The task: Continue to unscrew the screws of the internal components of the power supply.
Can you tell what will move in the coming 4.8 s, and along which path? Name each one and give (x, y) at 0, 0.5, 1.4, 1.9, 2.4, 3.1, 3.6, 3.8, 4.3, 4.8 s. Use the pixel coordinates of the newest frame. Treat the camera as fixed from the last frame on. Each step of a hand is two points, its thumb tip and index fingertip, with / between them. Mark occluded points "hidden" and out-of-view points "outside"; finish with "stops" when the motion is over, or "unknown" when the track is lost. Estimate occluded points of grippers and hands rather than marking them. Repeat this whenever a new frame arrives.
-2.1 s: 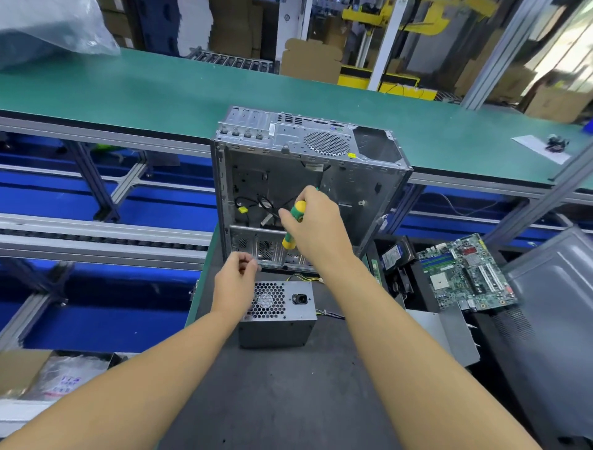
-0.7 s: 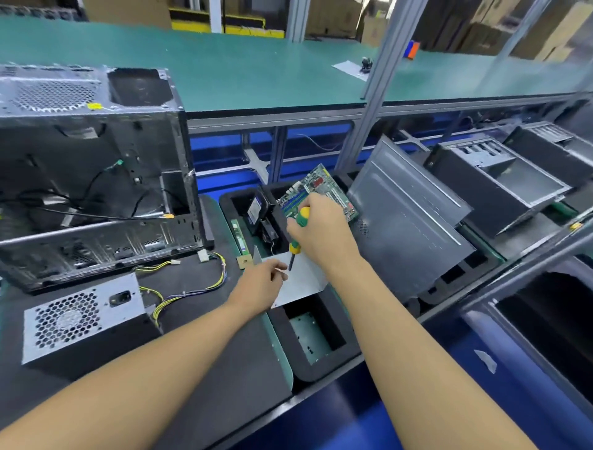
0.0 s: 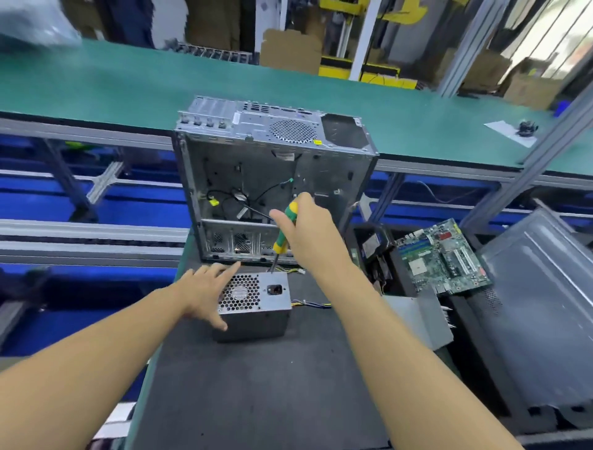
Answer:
green and yellow screwdriver: (283, 237) (223, 261) (227, 261) (227, 261) (221, 264) (225, 262) (213, 267) (213, 269) (214, 279) (217, 281)
left hand: (231, 327)/(238, 258) (235, 320)/(240, 268) (233, 320)/(231, 268) (231, 321)/(232, 268) (232, 320)/(228, 268) (232, 320)/(230, 265) (234, 317)/(229, 280) (234, 319)/(232, 278) (234, 322)/(225, 296) (234, 323)/(222, 302)
right hand: (273, 208)/(294, 214) (215, 226)/(231, 230) (219, 230)/(233, 231) (220, 228)/(235, 230) (212, 233)/(227, 235) (214, 229)/(229, 231) (199, 250)/(210, 245) (192, 255)/(218, 250) (214, 263)/(194, 253) (212, 265)/(204, 251)

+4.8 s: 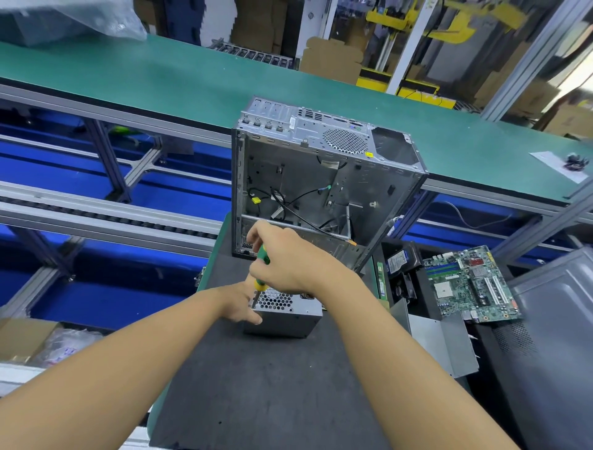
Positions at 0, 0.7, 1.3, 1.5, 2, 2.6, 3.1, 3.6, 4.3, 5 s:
left hand: (261, 319)/(252, 297) (262, 318)/(252, 295) (262, 319)/(252, 298) (263, 317)/(256, 286) (262, 317)/(250, 300) (262, 316)/(251, 291) (263, 315)/(250, 298) (263, 315)/(251, 298) (263, 313)/(247, 295) (262, 317)/(259, 279)
right hand: (258, 260)/(251, 245) (255, 266)/(249, 250) (256, 267)/(245, 250) (237, 245)/(261, 238) (250, 257)/(262, 242) (248, 247)/(260, 235) (252, 256)/(256, 234) (256, 261)/(253, 242) (245, 253)/(253, 237) (242, 235)/(258, 228)

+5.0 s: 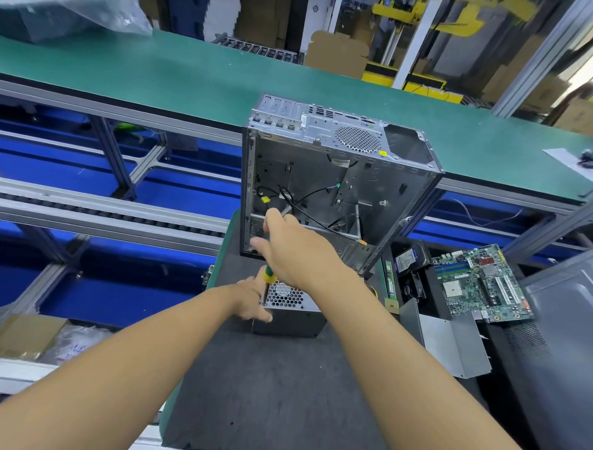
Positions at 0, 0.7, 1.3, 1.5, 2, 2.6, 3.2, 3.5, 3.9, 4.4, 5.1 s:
green and yellow screwdriver: (270, 274) (270, 277) (269, 276) (266, 276) (268, 278) (269, 280) (268, 282) (270, 284) (305, 267) (299, 270) (348, 259)
left hand: (272, 318)/(268, 279) (273, 316)/(266, 279) (272, 317)/(261, 289) (272, 316)/(254, 299) (271, 316)/(256, 298) (275, 318)/(272, 280) (264, 306)/(263, 306) (265, 304)/(263, 304) (265, 298)/(262, 300) (266, 302)/(267, 304) (291, 274)/(294, 273)
right hand: (255, 237)/(270, 229) (264, 241)/(269, 242) (266, 248)/(266, 243) (261, 256)/(265, 245) (264, 253)/(266, 242) (263, 255)/(265, 241) (265, 256)/(266, 241) (260, 248)/(265, 240) (297, 248)/(299, 236) (291, 248)/(293, 238) (339, 232)/(347, 232)

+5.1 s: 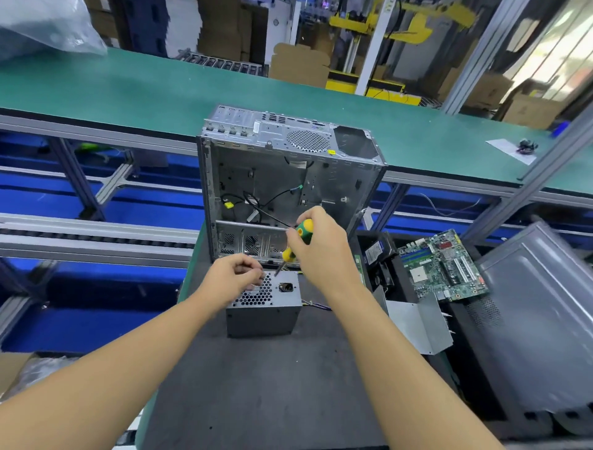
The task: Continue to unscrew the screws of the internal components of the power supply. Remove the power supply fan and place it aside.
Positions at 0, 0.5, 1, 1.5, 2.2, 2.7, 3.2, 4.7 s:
green and yellow screwdriver: (294, 247) (440, 299) (525, 345) (474, 310) (323, 321) (320, 329) (348, 324) (348, 324)
metal power supply unit: (265, 302) (265, 302) (265, 302) (265, 302) (265, 300) (266, 301) (271, 326) (257, 324)
left hand: (256, 272)/(259, 271) (371, 311)/(373, 313) (423, 360)/(426, 363) (407, 307)/(415, 309) (285, 298)/(263, 279) (286, 304)/(265, 281) (287, 337)/(268, 303) (239, 339)/(236, 348)
right hand: (291, 226)/(299, 225) (429, 276)/(441, 283) (512, 322)/(522, 327) (466, 278)/(471, 284) (317, 285)/(328, 290) (320, 323)/(337, 302) (272, 301)/(267, 308) (254, 338)/(254, 344)

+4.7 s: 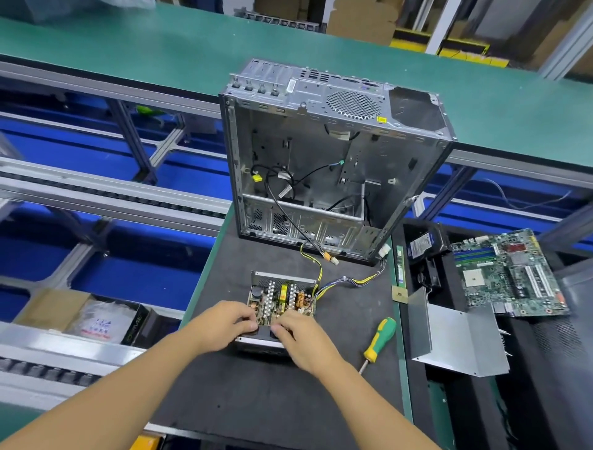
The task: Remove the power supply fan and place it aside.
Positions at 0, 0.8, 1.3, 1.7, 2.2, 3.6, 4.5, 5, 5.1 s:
black cooling fan: (263, 332) (266, 324) (273, 298) (285, 298) (267, 308) (287, 292) (283, 282) (272, 283) (272, 282)
left hand: (256, 324)/(252, 332) (260, 310)/(262, 313) (258, 289)/(263, 280) (270, 290)/(273, 285) (250, 293)/(261, 294) (293, 319)/(305, 291) (289, 341)/(304, 313) (277, 319)/(297, 326) (272, 324)/(295, 324)
right hand: (271, 326)/(271, 332) (283, 315)/(281, 323) (305, 290)/(293, 298) (311, 310)/(307, 299) (317, 334)/(317, 332) (299, 332)/(311, 339) (307, 340)/(307, 343) (301, 337)/(315, 342) (304, 337)/(317, 341)

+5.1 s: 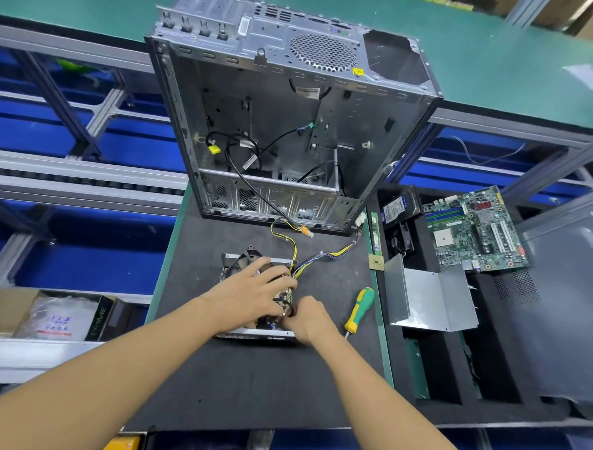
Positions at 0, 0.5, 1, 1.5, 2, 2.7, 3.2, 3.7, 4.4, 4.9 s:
left hand: (249, 310)/(273, 308) (242, 313)/(260, 314) (262, 316)/(265, 313) (267, 345)/(250, 329) (268, 344)/(247, 331) (274, 340)/(255, 326) (275, 334)/(259, 320) (275, 336)/(260, 319) (267, 341)/(246, 329) (268, 342)/(246, 330)
right hand: (283, 318)/(297, 321) (287, 316)/(290, 313) (286, 316)/(290, 315) (285, 316)/(290, 322) (283, 316)/(294, 310) (283, 320)/(292, 317) (285, 315)/(294, 314) (297, 327)/(293, 324) (286, 317)/(287, 318) (285, 319)/(289, 320)

